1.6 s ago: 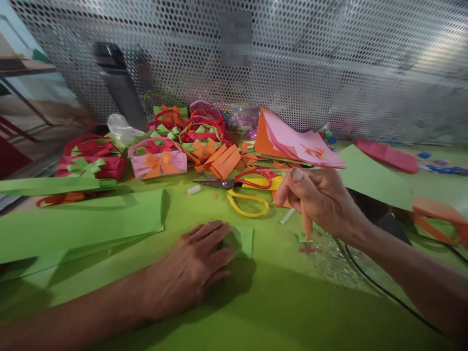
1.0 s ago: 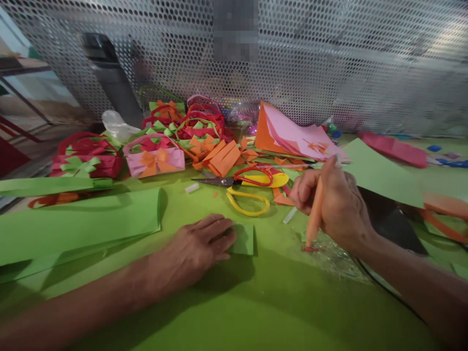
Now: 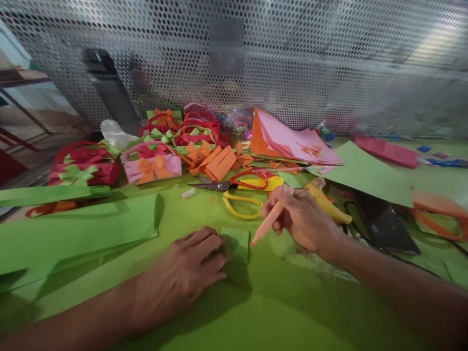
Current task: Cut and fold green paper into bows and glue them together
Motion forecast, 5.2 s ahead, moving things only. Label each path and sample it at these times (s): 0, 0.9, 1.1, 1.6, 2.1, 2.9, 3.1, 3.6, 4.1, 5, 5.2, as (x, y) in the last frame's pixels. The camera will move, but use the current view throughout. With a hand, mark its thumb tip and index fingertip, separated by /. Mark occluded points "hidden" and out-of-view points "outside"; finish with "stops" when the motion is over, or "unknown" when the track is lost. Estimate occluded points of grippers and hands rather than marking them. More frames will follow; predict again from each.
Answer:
orange pen: (269, 219) (260, 214) (260, 215) (257, 215) (263, 213) (268, 225) (267, 224) (267, 217) (260, 220) stops
left hand: (227, 271)/(228, 260) (235, 295)/(230, 258) (234, 293)/(231, 258) (234, 292)/(230, 257) (235, 291)/(230, 258) (232, 284)/(227, 259) (232, 284)/(226, 257) (233, 285)/(226, 259) (234, 288)/(226, 259) stops
right hand: (274, 189)/(273, 206) (248, 216)/(251, 219) (247, 217)/(250, 219) (245, 217)/(248, 219) (252, 213)/(254, 217) (255, 224)/(258, 231) (255, 225)/(257, 232) (257, 217)/(256, 221) (249, 225)/(247, 227) stops

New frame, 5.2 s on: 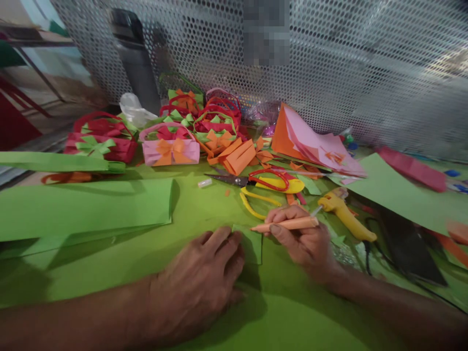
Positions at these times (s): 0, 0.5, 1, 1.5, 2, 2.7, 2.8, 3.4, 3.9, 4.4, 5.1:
orange pen: (285, 225) (288, 225) (290, 226) (291, 226) (292, 229) (286, 228) (286, 227) (288, 228) (291, 229) (292, 230) (294, 232)
right hand: (271, 226)/(271, 232) (275, 225)/(275, 230) (276, 225)/(277, 231) (278, 225)/(280, 231) (278, 226)/(280, 234) (272, 229)/(273, 230) (272, 229)/(273, 231) (274, 227)/(276, 234) (275, 226)/(278, 233) (277, 227)/(281, 236) (278, 230)/(283, 239)

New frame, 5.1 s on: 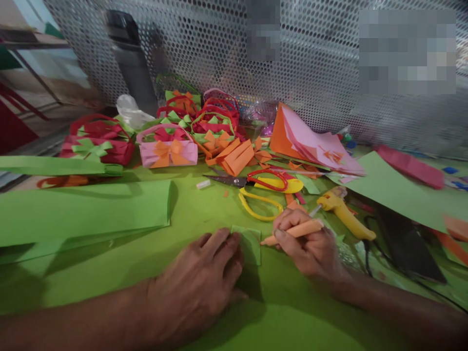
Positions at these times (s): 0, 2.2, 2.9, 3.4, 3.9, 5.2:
orange pen: (292, 233) hidden (294, 174) (279, 191) (272, 197) (327, 198)
small white pen cap: (203, 184) hidden (234, 200) (234, 210) (233, 209) hidden
left hand: (250, 290)/(241, 257) (189, 189)/(202, 187) (232, 205)/(231, 212) (233, 213)/(232, 217) (226, 215)/(227, 221) (231, 249)/(237, 233)
right hand: (277, 231)/(282, 239) (289, 170)/(295, 179) (284, 178)/(286, 178) (266, 191)/(268, 213) (256, 195)/(253, 222) (253, 253)/(254, 235)

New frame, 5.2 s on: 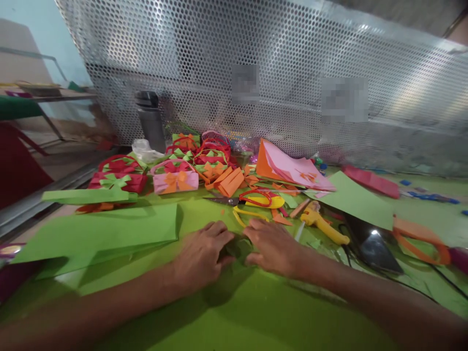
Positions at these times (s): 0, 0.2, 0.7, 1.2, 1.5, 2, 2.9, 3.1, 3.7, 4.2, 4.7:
small folded green paper: (241, 255) (242, 256) (243, 263) (245, 276) (246, 270) (237, 242) (238, 237) (238, 236) (244, 245) (242, 235) (240, 220)
left hand: (230, 257)/(234, 244) (231, 261)/(235, 249) (225, 259)/(230, 255) (230, 233)/(233, 238) (229, 231)/(230, 236) (241, 243)/(226, 260) (231, 227)/(237, 244) (230, 227)/(241, 240) (239, 237)/(235, 255) (241, 240)/(234, 252) (237, 224)/(226, 241)
right hand: (248, 259)/(248, 245) (250, 260)/(246, 246) (254, 260)/(250, 252) (243, 271)/(242, 246) (253, 254)/(250, 261) (255, 238)/(253, 243) (250, 260)/(244, 244) (259, 230)/(257, 217) (246, 240)/(258, 251) (242, 249)/(251, 259) (248, 233)/(256, 252)

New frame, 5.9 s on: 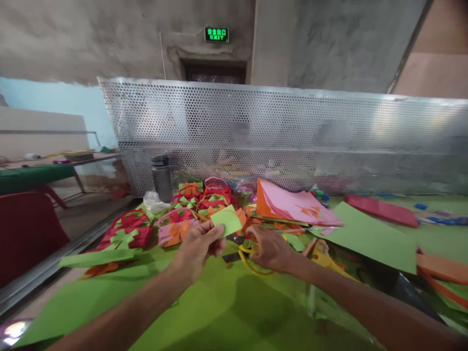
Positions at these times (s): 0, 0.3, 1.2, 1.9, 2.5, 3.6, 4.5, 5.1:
small folded green paper: (227, 221) (223, 215) (253, 245) (251, 245) (221, 215) (230, 224) stops
scissors with red and yellow handles: (247, 245) (269, 226) (275, 242) (274, 243) (260, 251) (263, 260) stops
left hand: (229, 227)/(221, 238) (225, 221)/(219, 233) (252, 247)/(243, 264) (248, 244)/(242, 253) (219, 213)/(213, 222) (227, 221)/(218, 232) stops
right hand: (253, 253)/(247, 236) (268, 231)/(259, 225) (259, 253)/(259, 228) (259, 257)/(262, 236) (262, 273)/(252, 257) (257, 269)/(255, 266) (257, 268)/(251, 266) (256, 266)/(252, 265)

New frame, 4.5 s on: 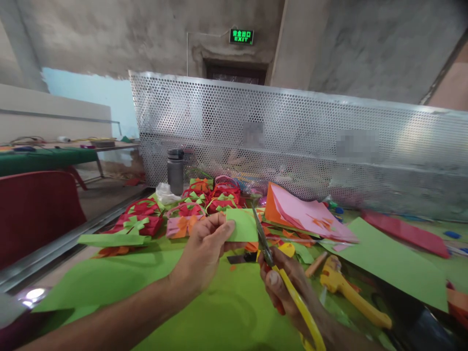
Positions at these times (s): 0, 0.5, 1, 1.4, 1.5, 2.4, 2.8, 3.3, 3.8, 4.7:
small folded green paper: (242, 225) (243, 225) (244, 225) (243, 226) (244, 225) (245, 226) (243, 225) (238, 225) (234, 226) (232, 234)

